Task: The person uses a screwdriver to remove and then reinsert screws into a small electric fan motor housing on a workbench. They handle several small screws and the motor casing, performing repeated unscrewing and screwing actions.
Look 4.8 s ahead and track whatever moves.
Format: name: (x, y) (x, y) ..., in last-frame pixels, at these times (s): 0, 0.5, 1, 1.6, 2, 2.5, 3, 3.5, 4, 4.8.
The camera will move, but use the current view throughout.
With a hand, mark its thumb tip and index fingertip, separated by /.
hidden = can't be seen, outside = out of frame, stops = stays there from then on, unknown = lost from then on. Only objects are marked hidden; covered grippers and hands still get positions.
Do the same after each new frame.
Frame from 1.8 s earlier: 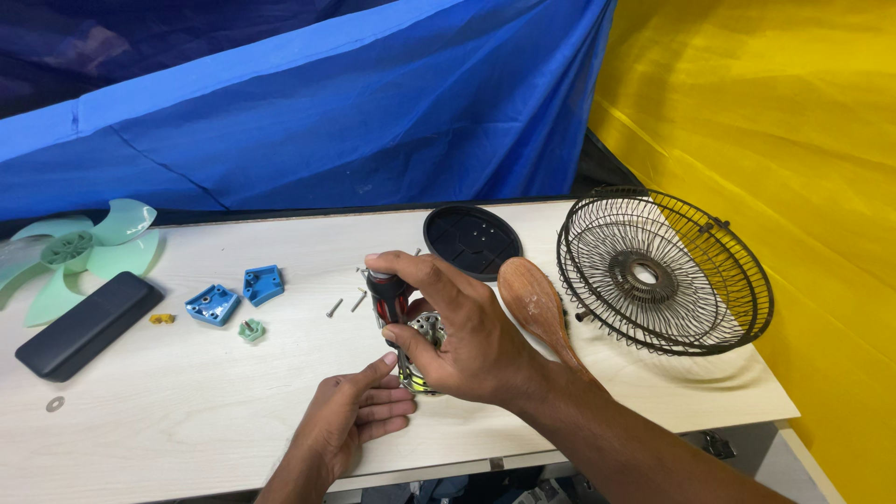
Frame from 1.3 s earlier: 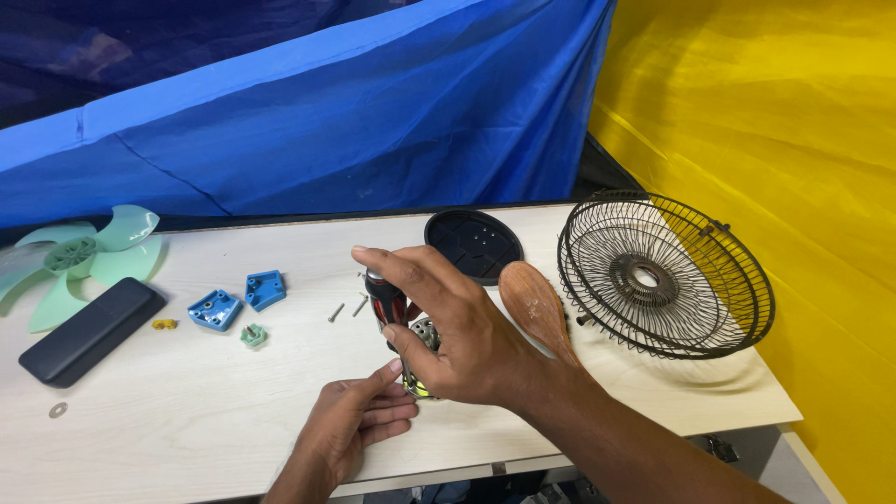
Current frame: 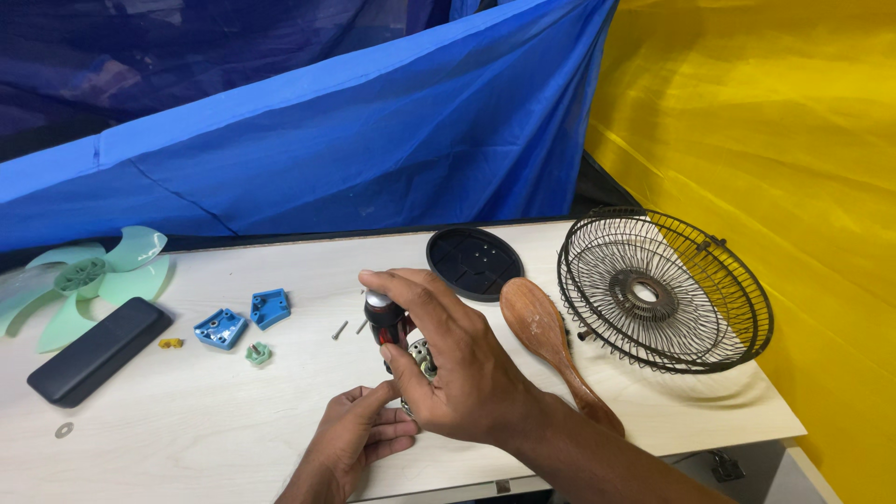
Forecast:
black and red screwdriver: (388, 330) (391, 327) (384, 349) (400, 356) (399, 381) (418, 361) (419, 352) (410, 345) stops
small metal fan motor: (423, 374) (423, 379) (411, 386) (418, 388) (411, 391) (418, 377) (407, 369) stops
left hand: (392, 378)/(398, 399) (396, 376)/(393, 397) (387, 377)/(399, 396) (391, 384)/(403, 404) (386, 392)/(401, 400) (377, 362)/(394, 395) stops
right hand: (390, 352)/(370, 277) (396, 330)/(352, 259) (363, 368)/(352, 298) (389, 376)/(380, 312) (374, 406)/(366, 350) (412, 380)/(389, 315) (404, 362)/(382, 302) (391, 364)/(379, 302) (380, 355)/(378, 302) (391, 364)/(374, 296)

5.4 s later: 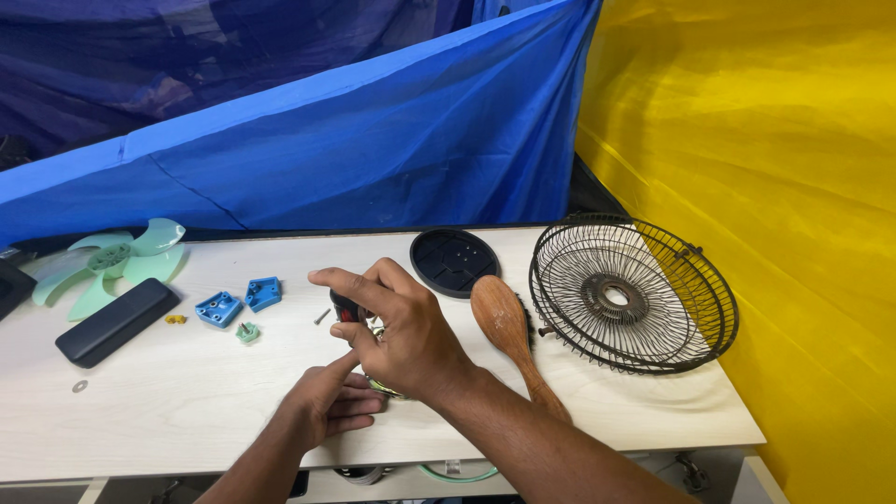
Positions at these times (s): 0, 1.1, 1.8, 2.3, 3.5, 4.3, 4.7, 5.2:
right hand: (339, 329)/(313, 277) (332, 314)/(315, 255) (322, 307)/(327, 267) (319, 308)/(320, 266) (315, 306)/(318, 260) (316, 321)/(317, 262) (348, 311)/(319, 251) (347, 314)/(336, 266)

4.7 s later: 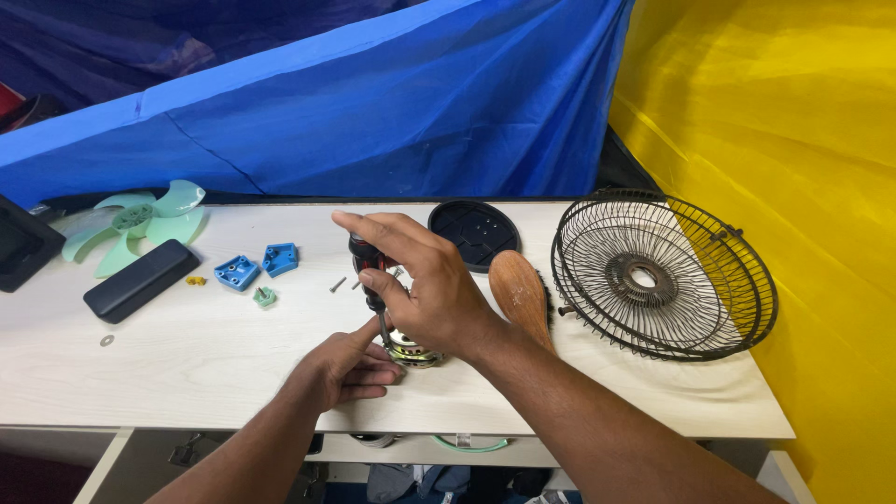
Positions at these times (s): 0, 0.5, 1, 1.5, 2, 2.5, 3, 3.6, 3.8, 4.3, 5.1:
right hand: (366, 278)/(337, 215) (365, 281)/(354, 231) (355, 284)/(358, 236) (371, 276)/(350, 227) (350, 281)/(357, 235) (361, 282)/(330, 222) (348, 291)/(347, 238) (356, 293)/(335, 247) (350, 285)/(348, 238) (366, 287)/(340, 224) (369, 286)/(341, 237)

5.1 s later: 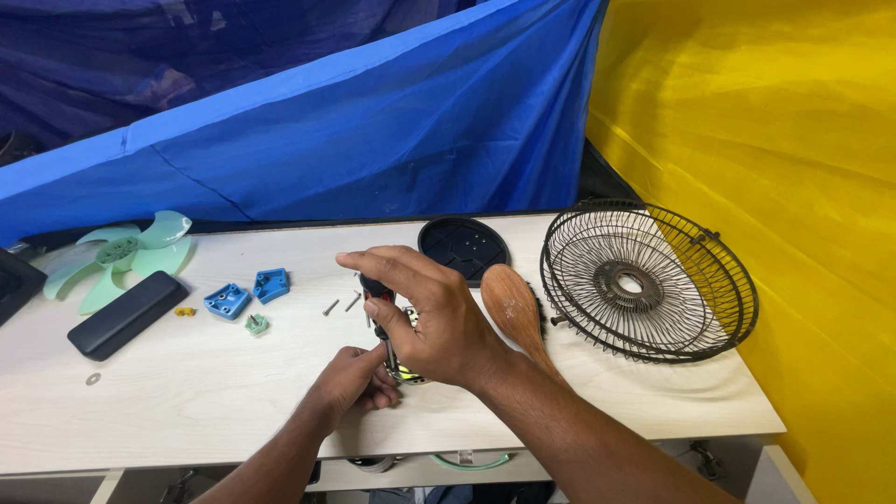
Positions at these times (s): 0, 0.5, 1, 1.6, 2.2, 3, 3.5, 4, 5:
right hand: (372, 306)/(344, 259) (366, 305)/(349, 262) (359, 306)/(343, 264) (363, 306)/(338, 248) (350, 314)/(350, 263) (363, 317)/(342, 262) (349, 306)/(347, 253) stops

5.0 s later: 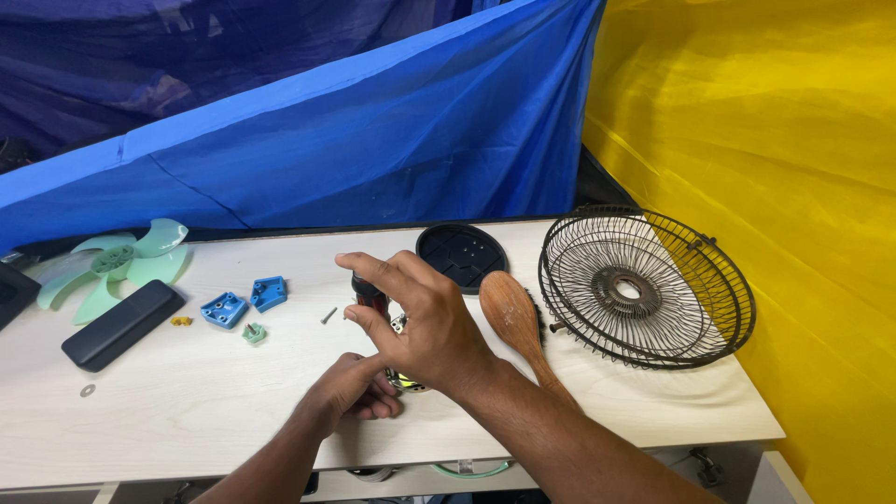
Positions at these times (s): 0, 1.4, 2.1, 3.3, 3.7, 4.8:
right hand: (348, 315)/(342, 258) (360, 306)/(338, 259) (346, 315)/(344, 272) (348, 310)/(342, 267) (358, 301)/(325, 253) (354, 307)/(326, 259)

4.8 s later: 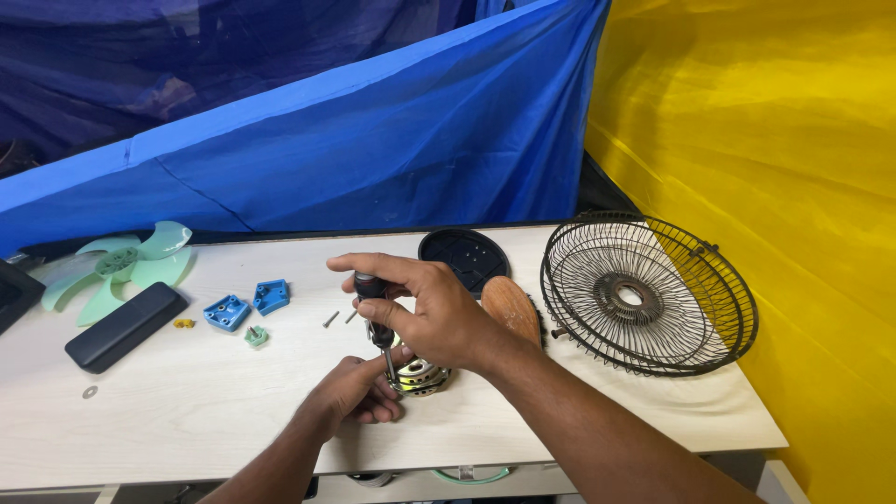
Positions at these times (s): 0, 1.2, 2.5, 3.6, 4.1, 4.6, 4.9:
right hand: (358, 308)/(332, 261) (350, 316)/(335, 269) (364, 310)/(342, 263) (369, 316)/(333, 261) (350, 328)/(336, 274) (372, 322)/(336, 257) (369, 325)/(336, 267)

